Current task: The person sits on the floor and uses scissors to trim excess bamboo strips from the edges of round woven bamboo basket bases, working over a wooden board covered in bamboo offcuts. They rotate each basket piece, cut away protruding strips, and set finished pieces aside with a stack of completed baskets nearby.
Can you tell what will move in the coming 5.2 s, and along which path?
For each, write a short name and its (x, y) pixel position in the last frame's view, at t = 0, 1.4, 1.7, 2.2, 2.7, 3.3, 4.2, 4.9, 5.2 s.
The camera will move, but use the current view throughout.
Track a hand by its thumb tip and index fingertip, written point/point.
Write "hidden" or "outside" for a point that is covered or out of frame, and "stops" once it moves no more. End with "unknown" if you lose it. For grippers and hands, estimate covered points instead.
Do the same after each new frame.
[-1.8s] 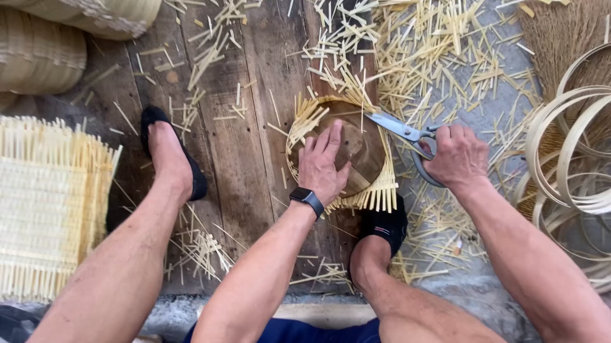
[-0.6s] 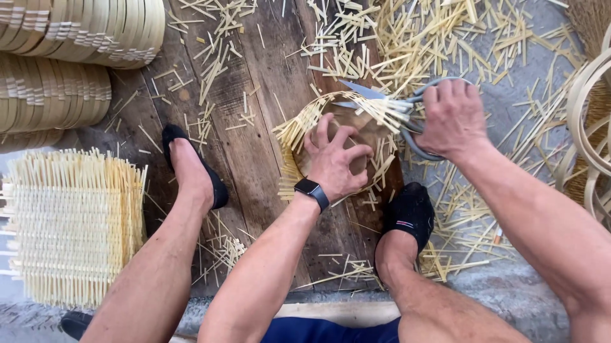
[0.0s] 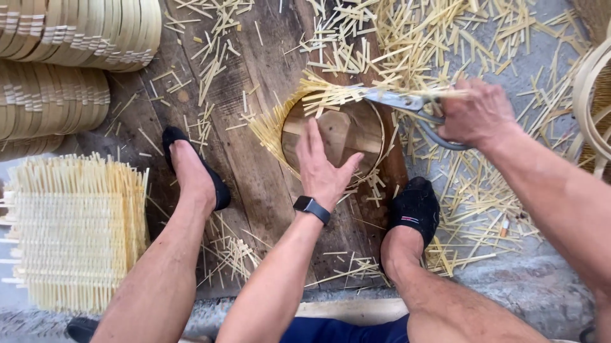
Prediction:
large metal scissors: (416, 106) (411, 104) (409, 117) (386, 115) (370, 136) (386, 133) (464, 90) (453, 96) (453, 96)
round wooden mold with handle: (334, 136) (343, 143) (344, 149) (341, 151) (341, 149) (343, 147) (354, 157) stops
round woven bamboo basket: (332, 136) (340, 143) (342, 150) (339, 153) (334, 150) (337, 149) (345, 159) (359, 156) (352, 156)
left hand: (358, 156)/(321, 114) (362, 171)/(354, 142) (352, 188)/(360, 160) (361, 185)/(354, 173) (352, 175)/(354, 131) (355, 168)/(356, 131) (331, 111)/(317, 93) (327, 111)/(322, 108) (310, 152)/(307, 152)
right hand: (451, 114)/(464, 116) (442, 103)/(456, 99) (443, 108)/(455, 109) (418, 124)/(443, 97) (400, 143)/(409, 152) (419, 142)/(448, 119) (475, 123)/(515, 102) (404, 157)/(414, 154) (404, 157)/(410, 159)

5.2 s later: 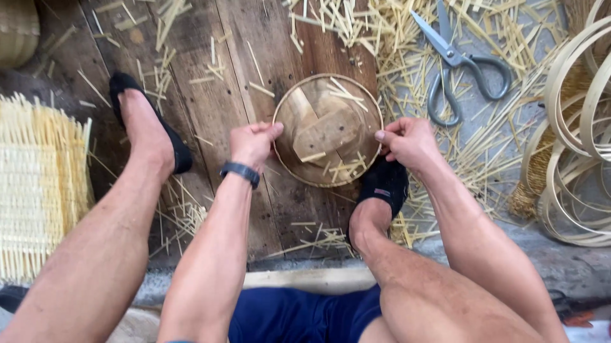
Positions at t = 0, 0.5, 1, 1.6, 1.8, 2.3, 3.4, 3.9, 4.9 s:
round wooden mold with handle: (327, 131) (325, 99) (346, 123) (425, 113) (422, 115) (352, 125) (338, 127) (363, 97) (265, 189)
round woven bamboo basket: (327, 131) (326, 99) (329, 98) (294, 121) (283, 118) outside outside hidden hidden
woven bamboo mat: (33, 191) (33, 191) (33, 191) (33, 191) (33, 191) (33, 191) (33, 191) (39, 186) (210, 67)
left hand: (283, 124)/(279, 125) (303, 145)/(306, 140) (298, 159)/(292, 137) (248, 89)/(253, 97) (323, 140)/(304, 100) outside outside (105, 208)/(64, 197) (185, 180)/(197, 154)
right hand: (378, 134)/(383, 136) (369, 128)/(369, 129) (337, 156)/(395, 83) (446, 139)/(438, 94) (450, 134)/(446, 94) (352, 143)/(378, 86) (341, 152)/(349, 109) (448, 81)/(426, 72) (404, 92)/(355, 93)

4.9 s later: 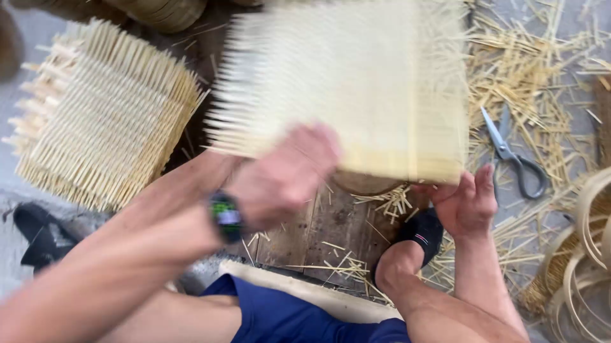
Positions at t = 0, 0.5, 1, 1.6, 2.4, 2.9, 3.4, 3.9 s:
woven bamboo mat: (344, 91) (390, 154) (372, 152) (415, 157) stops
bamboo hoop: hidden hidden outside outside (485, 142) (492, 260) (473, 198) (474, 133)
left hand: (308, 152)/(332, 136) (334, 145)/(328, 134) (333, 144)/(310, 120) (416, 110)/(403, 78) (359, 91)/(389, 107) (465, 92)/(458, 171) (429, 114)/(413, 132) (378, 96)/(387, 125)
right hand: (483, 162)/(437, 152) (433, 179)/(436, 168) outside outside (460, 211)/(467, 197) (479, 169)/(481, 161) (583, 138)/(578, 182) (598, 161)/(555, 184)

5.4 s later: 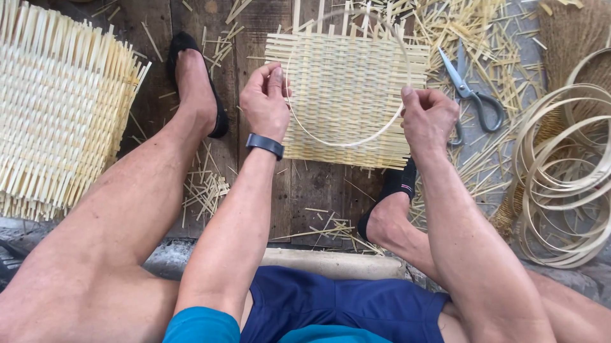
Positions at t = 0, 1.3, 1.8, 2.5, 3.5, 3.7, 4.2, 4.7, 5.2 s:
large metal scissors: (464, 91) (464, 91) (464, 91) (464, 91) (464, 91) (464, 91) (411, 111) (416, 121) (401, 100)
round wooden mold with handle: hidden hidden hidden hidden hidden hidden (311, 81) (328, 101) (332, 98)
woven bamboo mat: (346, 95) (346, 95) (331, 109) (331, 88) (337, 92) (374, 43) (332, 73) (342, 90) (348, 88)
bamboo hoop: (347, 79) (346, 100) (333, 120) (335, 105) (329, 101) (359, 73) hidden hidden hidden
left hand: (277, 69)/(280, 65) (298, 97)/(290, 94) (291, 95)/(286, 84) (323, 59)/(326, 57) (346, 73)/(339, 49) (348, 84)/(357, 53) (336, 97)/(299, 53) (330, 136)/(346, 93) (351, 130)/(345, 100)
right hand: (409, 87)/(409, 95) (398, 107)/(405, 103) (345, 132)/(371, 89) (299, 153)/(294, 125) (482, 63)/(484, 62) (522, 108)/(521, 113) (409, 141)/(425, 127) (401, 142)/(420, 133) (412, 108)/(423, 110)

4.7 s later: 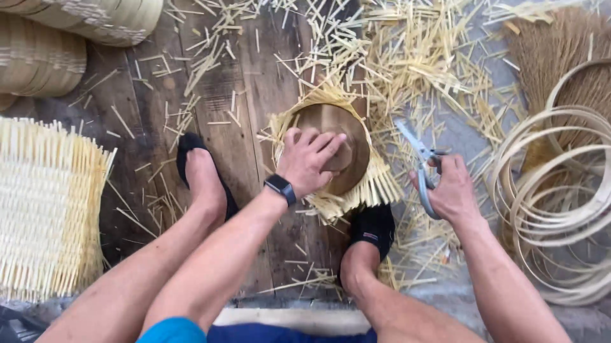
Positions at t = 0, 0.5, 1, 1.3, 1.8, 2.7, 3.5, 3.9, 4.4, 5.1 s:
large metal scissors: (424, 158) (407, 134) (395, 128) (393, 131) (398, 124) (402, 130) (393, 129) stops
round wooden mold with handle: (327, 148) (330, 145) (345, 161) (339, 162) (335, 153) (338, 157) (329, 154) (330, 154) (329, 158) (333, 159)
woven bamboo mat: (329, 152) (333, 151) (341, 165) (335, 167) (333, 156) (333, 158) (327, 153) (329, 152) (329, 158) (332, 160)
left hand: (333, 180)/(343, 140) (353, 174)/(343, 146) (349, 192)/(354, 164) (346, 198)/(349, 171) (349, 154)/(315, 95) (339, 173)/(322, 126) (349, 179)/(344, 137) (358, 179)/(347, 155) (339, 198)/(348, 179) (338, 184)/(336, 128)
right hand: (411, 179)/(433, 166) (422, 139)/(436, 140) (413, 138)/(432, 134) (404, 139)/(432, 132) (404, 136)/(435, 128) (415, 133)/(435, 133) (408, 133)/(429, 128) (405, 133)/(430, 125) (404, 131)/(422, 127) (402, 126)/(425, 132)

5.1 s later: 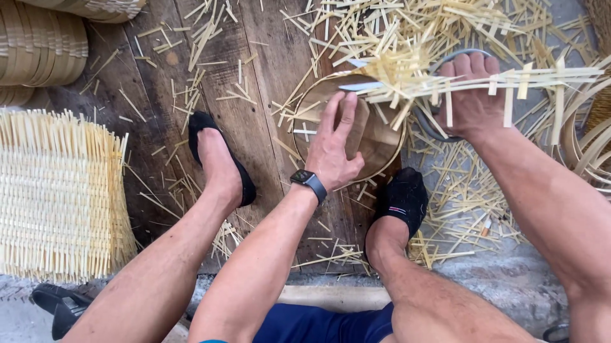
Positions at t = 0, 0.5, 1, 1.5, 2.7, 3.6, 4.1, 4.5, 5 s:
large metal scissors: (415, 88) (419, 93) (427, 82) (493, 38) stops
round wooden mold with handle: (349, 129) (348, 133) (345, 136) (357, 143) (358, 142) (394, 140) (487, 122) (478, 119) (494, 114)
woven bamboo mat: (348, 129) (347, 133) (344, 136) (357, 142) (360, 142) (378, 119) (322, 121) (328, 117) outside
left hand: (356, 156)/(352, 93) (340, 158)/(366, 102) (341, 161)/(372, 122) (345, 83)/(336, 76) (307, 135)/(303, 135) (368, 133)/(369, 105) (261, 130)/(281, 128) (280, 164)/(297, 153) (202, 138)/(221, 136)
right hand: (432, 84)/(461, 90) (445, 94)/(461, 99) (444, 92)/(463, 94) (406, 128)/(412, 115) (407, 141)/(410, 141) (370, 163)/(401, 129) (476, 148)/(488, 133) (463, 138)/(481, 123) (491, 130)/(502, 113)

